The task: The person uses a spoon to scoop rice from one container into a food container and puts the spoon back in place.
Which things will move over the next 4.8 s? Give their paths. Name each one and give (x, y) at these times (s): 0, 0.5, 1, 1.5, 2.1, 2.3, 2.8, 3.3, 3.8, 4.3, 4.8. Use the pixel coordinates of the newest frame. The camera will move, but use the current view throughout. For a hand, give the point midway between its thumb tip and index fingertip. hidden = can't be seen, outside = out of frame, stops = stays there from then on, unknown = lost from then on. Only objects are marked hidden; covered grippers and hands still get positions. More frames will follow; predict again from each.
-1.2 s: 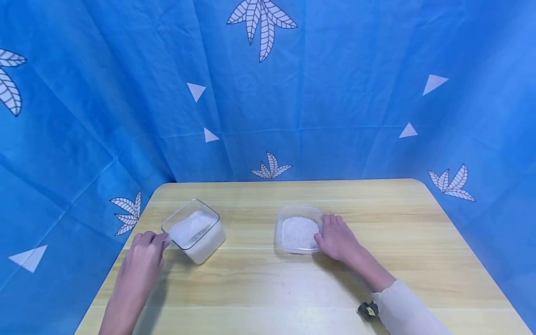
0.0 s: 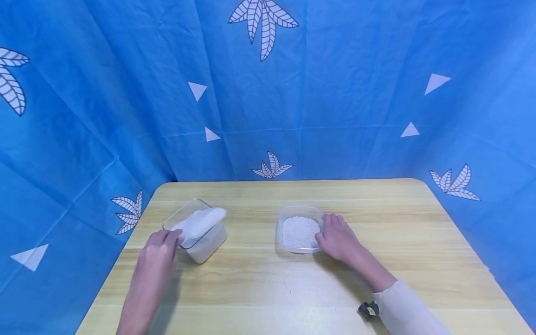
translucent plastic scoop: (204, 222) (227, 222) (250, 219) (270, 223) (277, 222) (277, 222) (279, 221) (276, 218) (252, 207) (228, 201) (200, 204)
left hand: (176, 236) (203, 232) (224, 226) (244, 227) (247, 222) (248, 220) (253, 216) (252, 211) (224, 211) (198, 209) (170, 213)

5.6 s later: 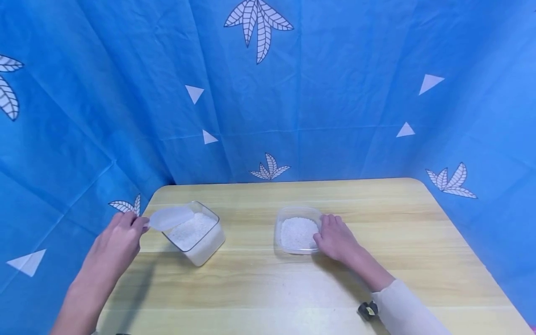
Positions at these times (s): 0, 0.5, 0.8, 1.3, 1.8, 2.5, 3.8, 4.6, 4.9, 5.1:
translucent plastic scoop: (170, 218) (181, 227) (187, 228) (190, 229) (188, 228) (191, 228) (183, 224) (204, 212) (215, 211) (224, 212)
left hand: (141, 225) (155, 227) (167, 226) (168, 228) (167, 229) (170, 230) (157, 233) (178, 221) (190, 219) (199, 220)

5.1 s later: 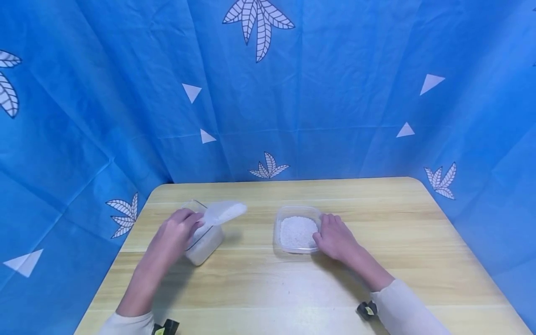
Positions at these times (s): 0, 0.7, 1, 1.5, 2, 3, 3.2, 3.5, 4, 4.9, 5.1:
translucent plastic scoop: (224, 213) (246, 212) (259, 213) (271, 221) (277, 225) (284, 231) (281, 230) (276, 229) (283, 235) (244, 221) (236, 221)
left hand: (198, 222) (221, 218) (236, 218) (249, 224) (256, 225) (260, 225) (257, 225) (253, 226) (261, 230) (217, 225) (209, 225)

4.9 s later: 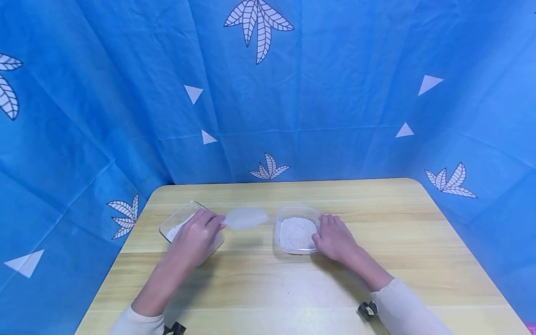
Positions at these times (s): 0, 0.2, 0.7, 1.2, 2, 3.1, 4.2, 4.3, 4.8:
translucent plastic scoop: (245, 219) (238, 219) (214, 216) (192, 221) (174, 226) (184, 229) (188, 230) stops
left hand: (219, 223) (211, 223) (186, 223) (164, 226) (145, 228) (167, 227) (168, 232) stops

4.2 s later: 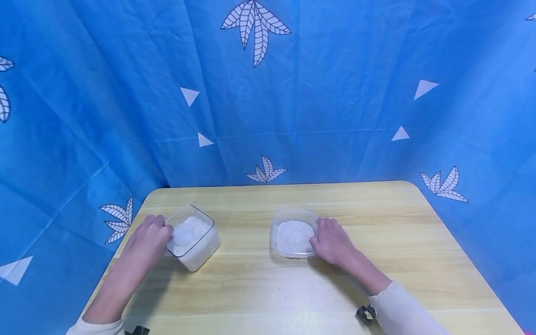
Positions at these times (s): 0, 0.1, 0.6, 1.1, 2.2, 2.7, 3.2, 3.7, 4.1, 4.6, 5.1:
translucent plastic scoop: (184, 234) (184, 234) (184, 232) (184, 231) (183, 226) (197, 216) (222, 210) (246, 212) (260, 220) (268, 227) (272, 229)
left hand: (164, 236) (165, 236) (164, 235) (160, 237) (156, 236) (170, 227) (197, 221) (221, 221) (235, 226) (245, 230) (249, 230)

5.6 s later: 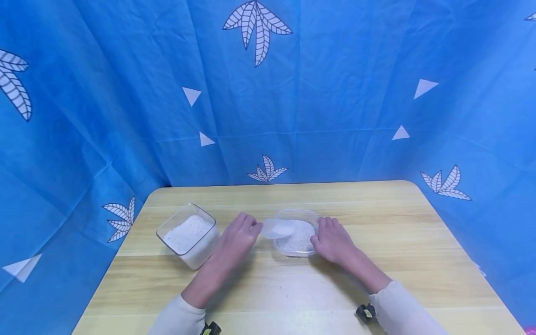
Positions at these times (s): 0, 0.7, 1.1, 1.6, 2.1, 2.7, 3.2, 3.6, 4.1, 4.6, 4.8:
translucent plastic scoop: (277, 228) (281, 227) (275, 223) (256, 217) (232, 211) (209, 212) (193, 215) (180, 222) (168, 224) (166, 225) (169, 228)
left hand: (252, 227) (256, 222) (250, 222) (231, 221) (207, 221) (183, 225) (167, 228) (154, 232) (140, 228) stops

